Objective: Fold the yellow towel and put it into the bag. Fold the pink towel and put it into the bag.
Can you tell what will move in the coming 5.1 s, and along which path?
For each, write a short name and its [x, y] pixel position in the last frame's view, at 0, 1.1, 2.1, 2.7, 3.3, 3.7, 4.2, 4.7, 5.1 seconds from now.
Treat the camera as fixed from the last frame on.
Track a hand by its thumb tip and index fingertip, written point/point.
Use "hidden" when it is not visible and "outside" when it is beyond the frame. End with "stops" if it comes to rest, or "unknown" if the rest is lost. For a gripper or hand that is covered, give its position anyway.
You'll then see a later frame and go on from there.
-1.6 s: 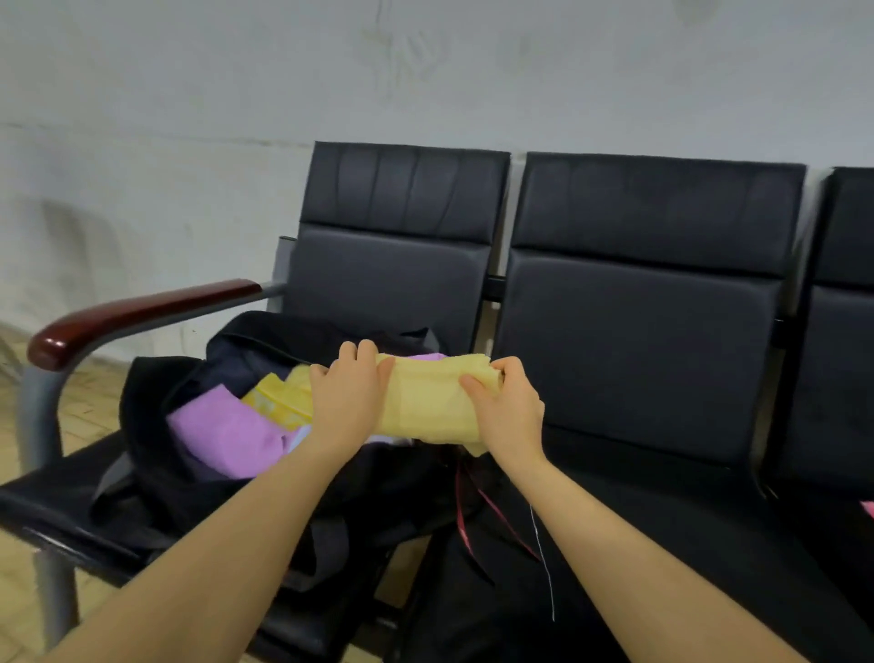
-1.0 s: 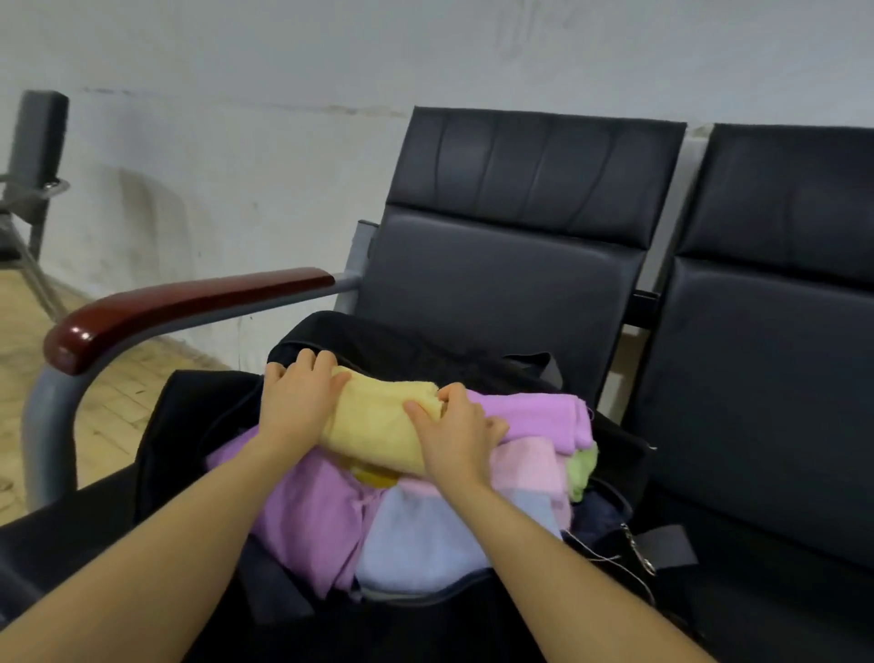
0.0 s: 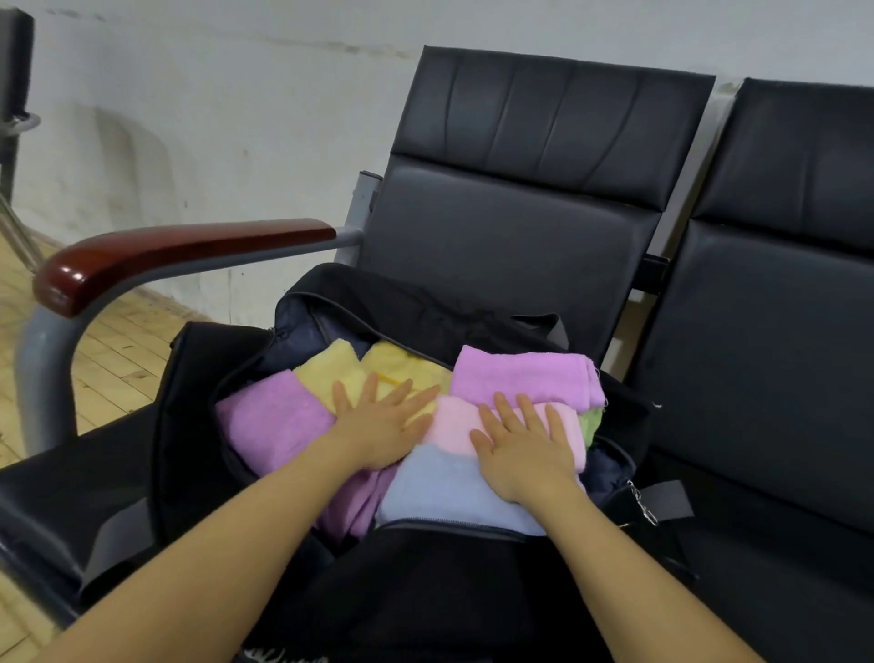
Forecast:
left hand: [429, 414]/[436, 384] outside unknown
right hand: [478, 427]/[483, 396] outside unknown

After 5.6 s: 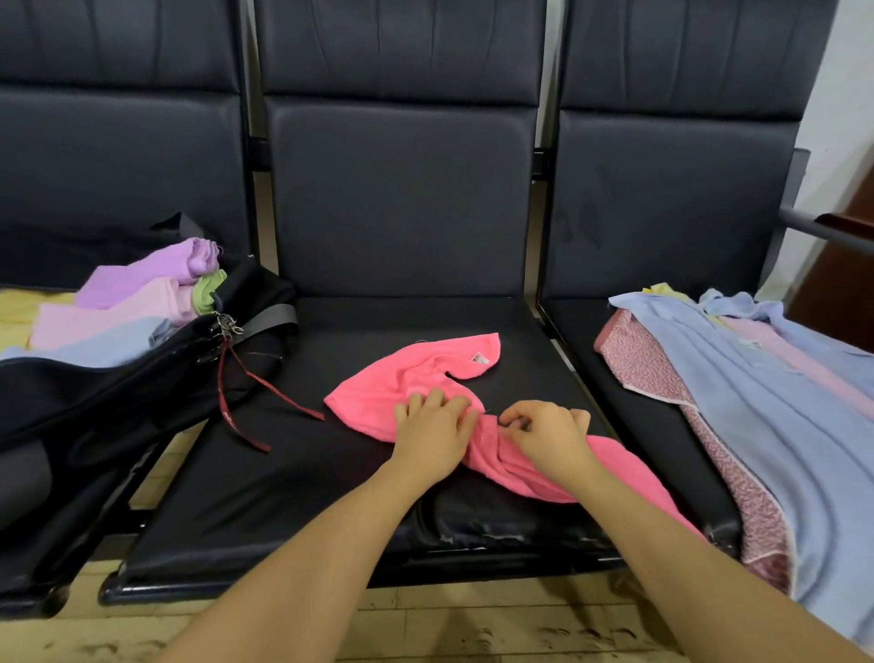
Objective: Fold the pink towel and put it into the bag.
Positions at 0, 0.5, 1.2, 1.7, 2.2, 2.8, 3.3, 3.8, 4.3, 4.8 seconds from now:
bright pink towel: [489, 437] [496, 435] [431, 429] [433, 430] [405, 422] [400, 416] [399, 444] [431, 444] [429, 430] [436, 410]
left hand: [472, 408]/[471, 404] [465, 390]/[471, 401] [318, 402]/[317, 407] [297, 368]/[300, 352] [294, 383]/[302, 374] [240, 345]/[253, 330] [320, 368]/[341, 363] [416, 399]/[408, 408] [369, 323]/[370, 287] [292, 282]/[307, 271]
right hand: [515, 420]/[496, 424] [533, 407]/[524, 413] [411, 459]/[412, 468] [484, 380]/[475, 371] [418, 379]/[411, 398] [461, 324]/[454, 328] [443, 391]/[438, 401] [445, 416]/[449, 422] [454, 320]/[454, 327] [516, 257]/[509, 216]

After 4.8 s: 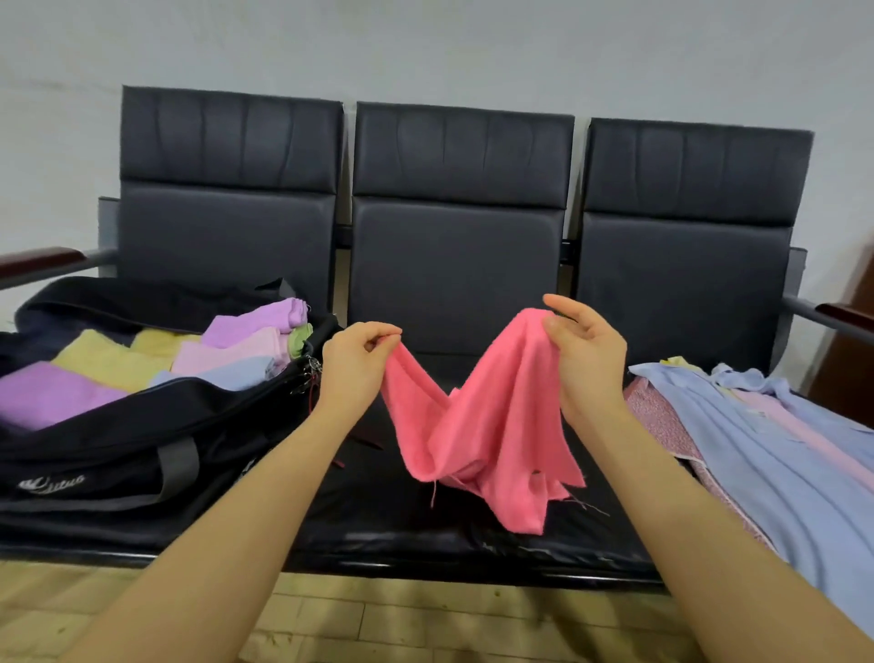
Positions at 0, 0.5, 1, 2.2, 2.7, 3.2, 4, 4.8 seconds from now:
bright pink towel: [488, 431] [484, 374] [525, 358] [509, 481] [499, 484] [497, 494] [494, 494] [508, 437]
left hand: [391, 334]/[401, 327] [408, 234]/[399, 193] [386, 177]/[407, 150] [496, 379]/[508, 400] [488, 401]/[487, 395] [464, 419]/[480, 397] [412, 416]/[413, 408] [413, 282]/[415, 276]
right hand: [549, 325]/[545, 299] [631, 242]/[650, 189] [710, 207]/[723, 178] [527, 394]/[527, 353] [532, 378]/[515, 392] [513, 412]/[511, 400] [541, 413]/[535, 410] [594, 261]/[595, 245]

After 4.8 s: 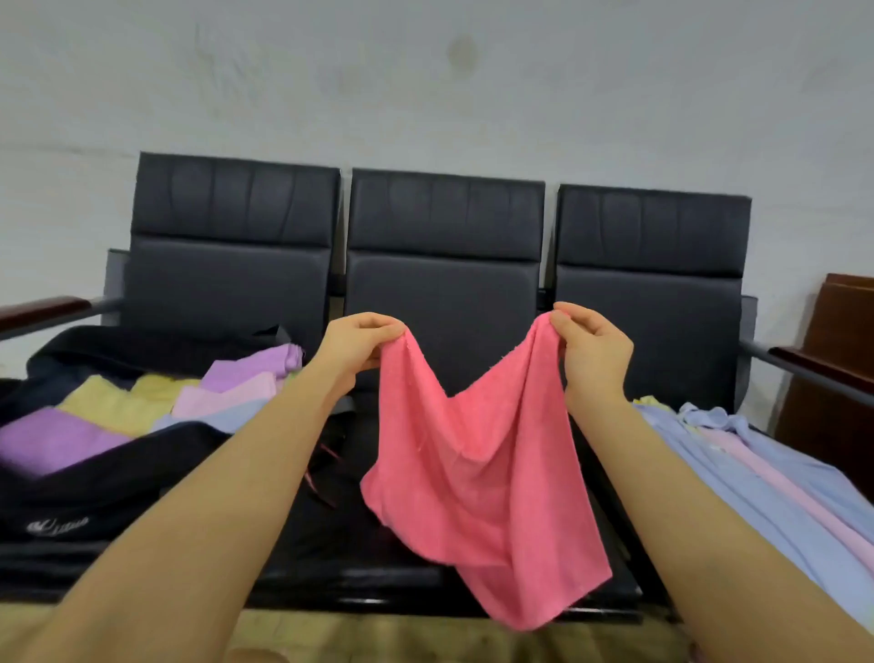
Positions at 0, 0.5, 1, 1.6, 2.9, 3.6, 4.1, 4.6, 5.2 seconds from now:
bright pink towel: [485, 472] [484, 372] [474, 371] [474, 396] [468, 404] [479, 431] [481, 345] [467, 413] [461, 463]
left hand: [401, 335]/[403, 329] [379, 223]/[382, 205] [346, 249]/[350, 216] [348, 241]/[343, 249] [338, 244]/[344, 270] [345, 264]/[341, 293] [369, 256]/[381, 268] [357, 365]/[366, 379] [366, 407]/[357, 417]
right hand: [553, 318]/[553, 306] [627, 234]/[643, 201] [633, 254]/[644, 228] [626, 264]/[618, 264] [653, 284]/[643, 281] [636, 291]/[636, 293] [598, 274]/[596, 277] [588, 377]/[588, 379] [554, 407]/[553, 413]

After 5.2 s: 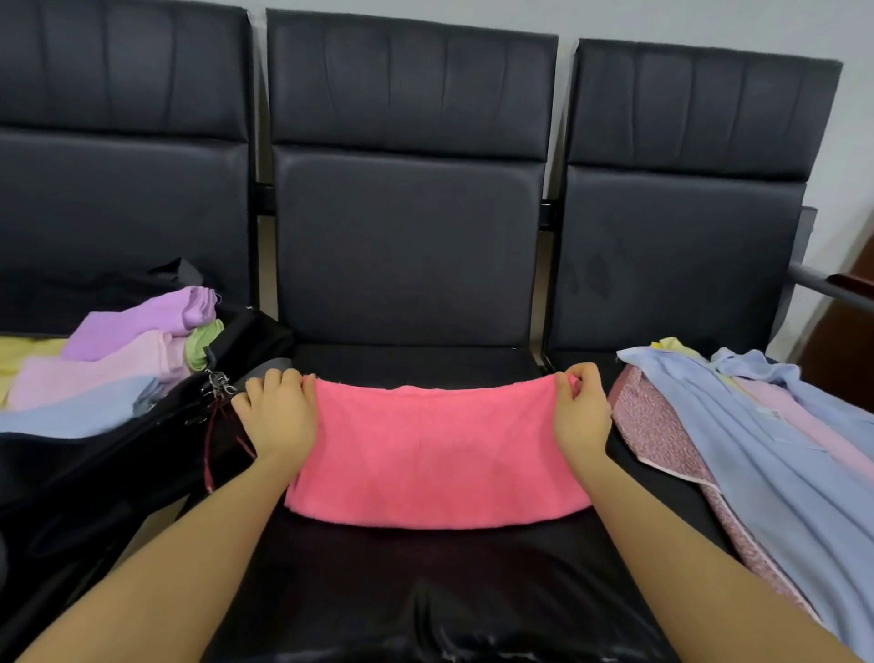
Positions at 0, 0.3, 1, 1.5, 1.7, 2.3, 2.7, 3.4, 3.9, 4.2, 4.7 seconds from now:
bright pink towel: [437, 455] [435, 445] [449, 483] [443, 500] [438, 499] [381, 495] [450, 498] [439, 489] [428, 468] stops
left hand: [303, 379]/[292, 392] [326, 371]/[315, 378] [412, 468]/[400, 426] [320, 475]/[336, 429] [325, 470]/[338, 427] [353, 420]/[347, 384] [451, 427]/[450, 405] [421, 475]/[420, 448] [406, 451]/[402, 433] [401, 506]/[402, 480] [390, 524]/[379, 515]
right hand: [567, 375]/[565, 384] [545, 360]/[541, 364] [479, 463]/[485, 426] [469, 491]/[466, 456] [463, 499]/[462, 460] [385, 489]/[389, 457] [478, 485]/[481, 456] [451, 474]/[452, 451] [441, 468]/[444, 440] [452, 468]/[453, 466] [437, 539]/[452, 509]

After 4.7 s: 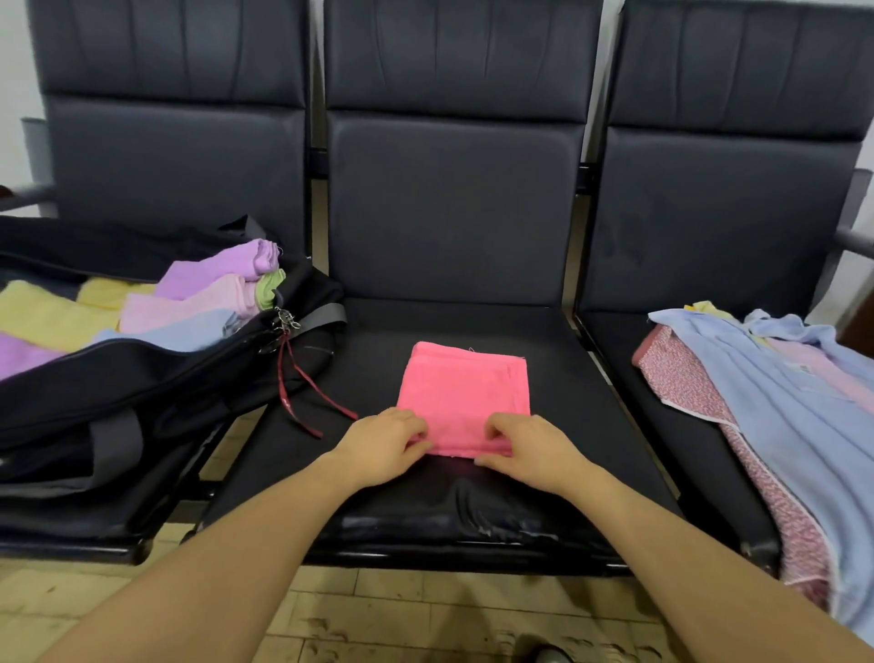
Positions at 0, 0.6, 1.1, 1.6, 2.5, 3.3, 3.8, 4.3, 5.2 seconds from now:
bright pink towel: [464, 402] [465, 395] [459, 409] [452, 394] [451, 402] [372, 348] [226, 248] [93, 291] [63, 319]
left hand: [433, 439]/[422, 436] [438, 426]/[422, 419] [423, 392]/[417, 383] [403, 358]/[389, 346] [417, 373]/[399, 360] [320, 328]/[307, 323] [170, 222]/[164, 237] [31, 265]/[26, 263] [59, 312]/[48, 285]
right hand: [474, 454]/[487, 433] [503, 395]/[498, 398] [503, 437]/[516, 434] [495, 369]/[502, 365] [479, 380]/[501, 380] [406, 309]/[424, 318] [261, 201]/[281, 211] [105, 248]/[141, 253] [94, 326]/[102, 302]

